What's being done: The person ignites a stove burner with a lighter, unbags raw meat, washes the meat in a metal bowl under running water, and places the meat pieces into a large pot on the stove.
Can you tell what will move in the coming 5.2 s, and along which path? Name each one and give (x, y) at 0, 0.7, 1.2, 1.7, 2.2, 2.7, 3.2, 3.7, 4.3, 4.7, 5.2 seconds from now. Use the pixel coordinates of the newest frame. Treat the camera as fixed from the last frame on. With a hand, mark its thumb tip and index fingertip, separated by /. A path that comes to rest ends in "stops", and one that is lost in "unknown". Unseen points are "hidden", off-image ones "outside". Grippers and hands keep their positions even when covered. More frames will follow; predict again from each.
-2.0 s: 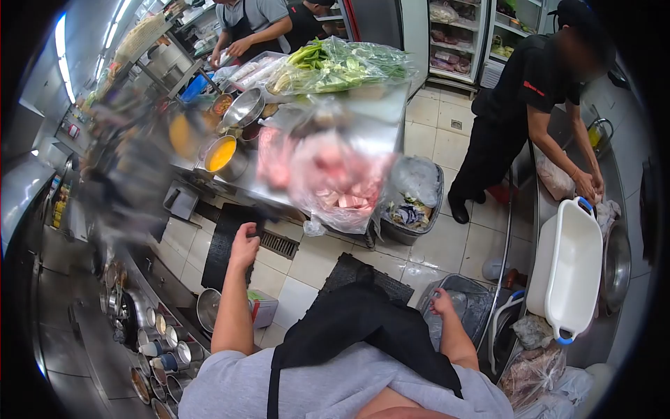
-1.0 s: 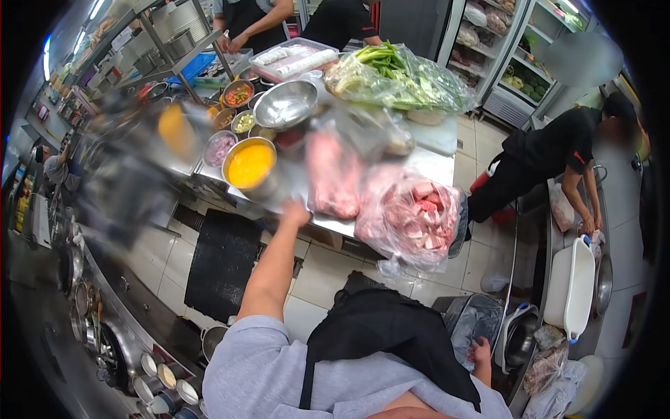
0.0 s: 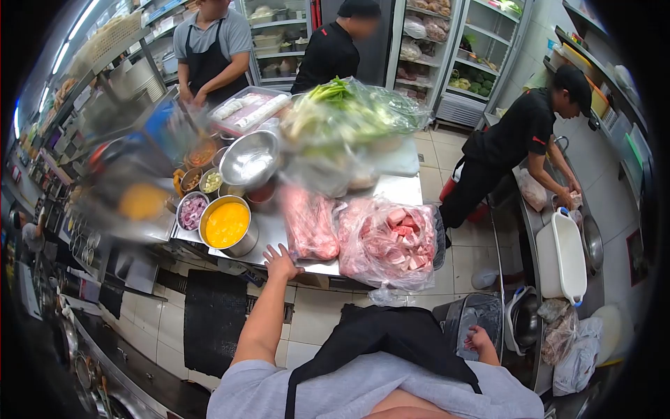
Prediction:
right hand: (468, 336)/(469, 328) (466, 335)/(467, 328) (462, 328)/(462, 321) (457, 329)/(458, 322) (458, 330)/(459, 321) (459, 324)/(460, 315) (461, 321)/(461, 312) (462, 312)/(463, 301) (462, 312)/(463, 303) (457, 310)/(458, 299) (461, 327)/(465, 315)

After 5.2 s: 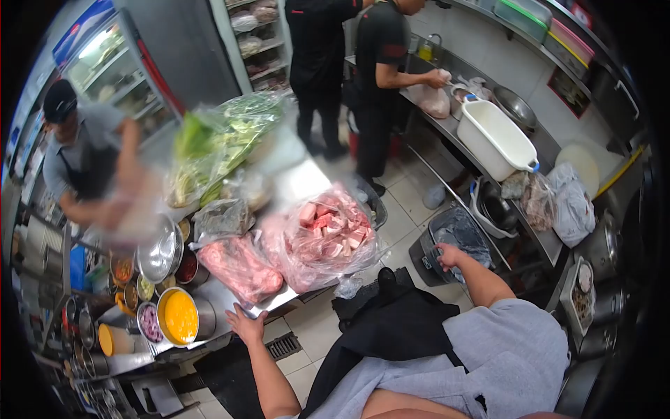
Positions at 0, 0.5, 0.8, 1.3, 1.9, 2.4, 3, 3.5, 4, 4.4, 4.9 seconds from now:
large aluminum stockpot: hidden (586, 390) (586, 390) (586, 390) (586, 390) (587, 390) (585, 396) outside outside stops
left hand: (267, 317)/(233, 303) (349, 282)/(339, 262) (429, 275)/(424, 261) (508, 273)/(505, 270) (604, 352)/(603, 352) unknown
right hand: (440, 261)/(436, 248) (497, 317)/(504, 305) (523, 331)/(523, 326) (530, 330)/(532, 325) outside unknown

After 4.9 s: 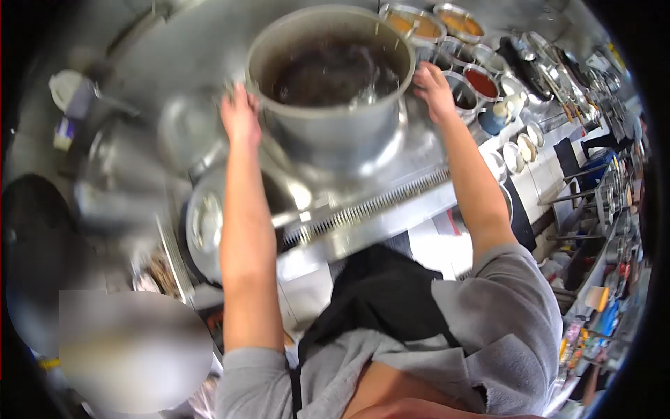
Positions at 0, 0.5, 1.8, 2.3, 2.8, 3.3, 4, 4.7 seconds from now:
black wok with metal lid and utensils: (215, 225) (215, 225) (215, 225) (215, 225) (215, 225) (215, 225) (215, 225) (227, 233)
left hand: (239, 86)/(240, 86) (268, 255)/(272, 245) (345, 360)/(343, 358) (332, 380)/(327, 378) (263, 381)/(264, 380) (251, 309)/(250, 302) (262, 293)/(263, 285) (261, 288)/(259, 280)
right hand: (426, 68)/(420, 65) (428, 229)/(427, 211) (429, 222)/(423, 209) (434, 221)/(432, 211) (408, 256)/(403, 247) (322, 278)/(315, 270) (291, 294)/(292, 287) (265, 273)/(268, 278)

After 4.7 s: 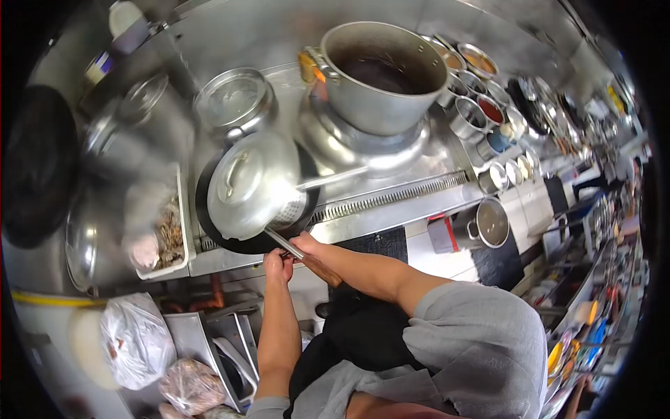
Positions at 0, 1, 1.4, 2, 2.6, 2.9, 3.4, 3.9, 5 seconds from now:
black wok with metal lid and utensils: (258, 191) (423, 237) (457, 275) (414, 274) (404, 239) (405, 229) (404, 232) (404, 232) hidden
left hand: (284, 250)/(281, 243) (402, 312)/(400, 299) (416, 338)/(415, 325) (384, 314)/(383, 311) (372, 263)/(370, 262) (370, 229)/(371, 233) (356, 295)/(349, 296) (385, 262)/(380, 261) outside
right hand: (287, 239)/(287, 246) (408, 306)/(408, 294) (429, 336)/(433, 325) (393, 314)/(397, 309) (385, 264)/(382, 264) (392, 285)/(392, 284) (420, 331)/(428, 330) (466, 378)/(469, 373) outside

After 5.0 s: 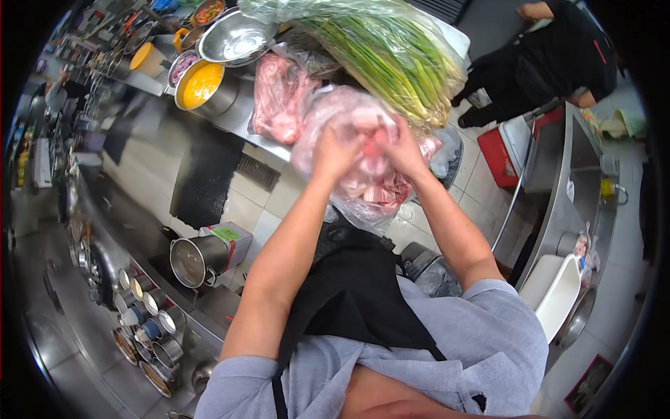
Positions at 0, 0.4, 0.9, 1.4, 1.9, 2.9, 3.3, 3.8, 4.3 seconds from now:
small clear plastic bag: (370, 145) (316, 161) (251, 382) outside outside outside outside outside outside
handful of raw red meat pieces: (372, 142) (318, 159) (247, 376) outside outside outside stops
left hand: (366, 142)/(334, 125) (291, 168)/(288, 151) (247, 392)/(244, 386) outside outside outside outside outside outside
right hand: (371, 142)/(389, 117) (315, 147)/(320, 124) (236, 384)/(225, 376) outside outside (303, 418)/(300, 415) (303, 413)/(301, 409) (306, 409)/(304, 406) (305, 407)/(303, 403)

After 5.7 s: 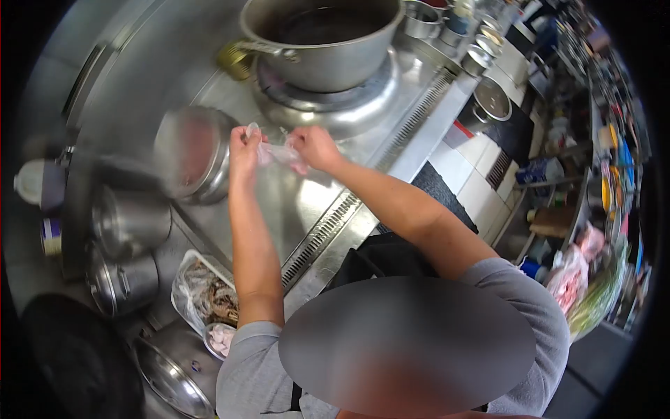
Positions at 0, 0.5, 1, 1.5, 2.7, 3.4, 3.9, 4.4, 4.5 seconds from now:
small clear plastic bag: (276, 153) (237, 163) (225, 155) (234, 171) (229, 164) (439, 181) (515, 323) hidden hidden
left hand: (258, 130)/(256, 131) (229, 165)/(226, 161) (212, 152)/(218, 147) (239, 156)/(239, 149) (234, 178)/(233, 172) (411, 165)/(409, 150) (402, 142)/(396, 131) (247, 195)/(235, 186) (208, 201)/(199, 194)
right hand: (295, 141)/(293, 140) (220, 141)/(223, 139) (225, 152)/(229, 152) (216, 167)/(209, 159) (231, 153)/(235, 139) (436, 186)/(443, 172) (508, 320)/(509, 324) (445, 178)/(439, 168) (400, 165)/(393, 155)

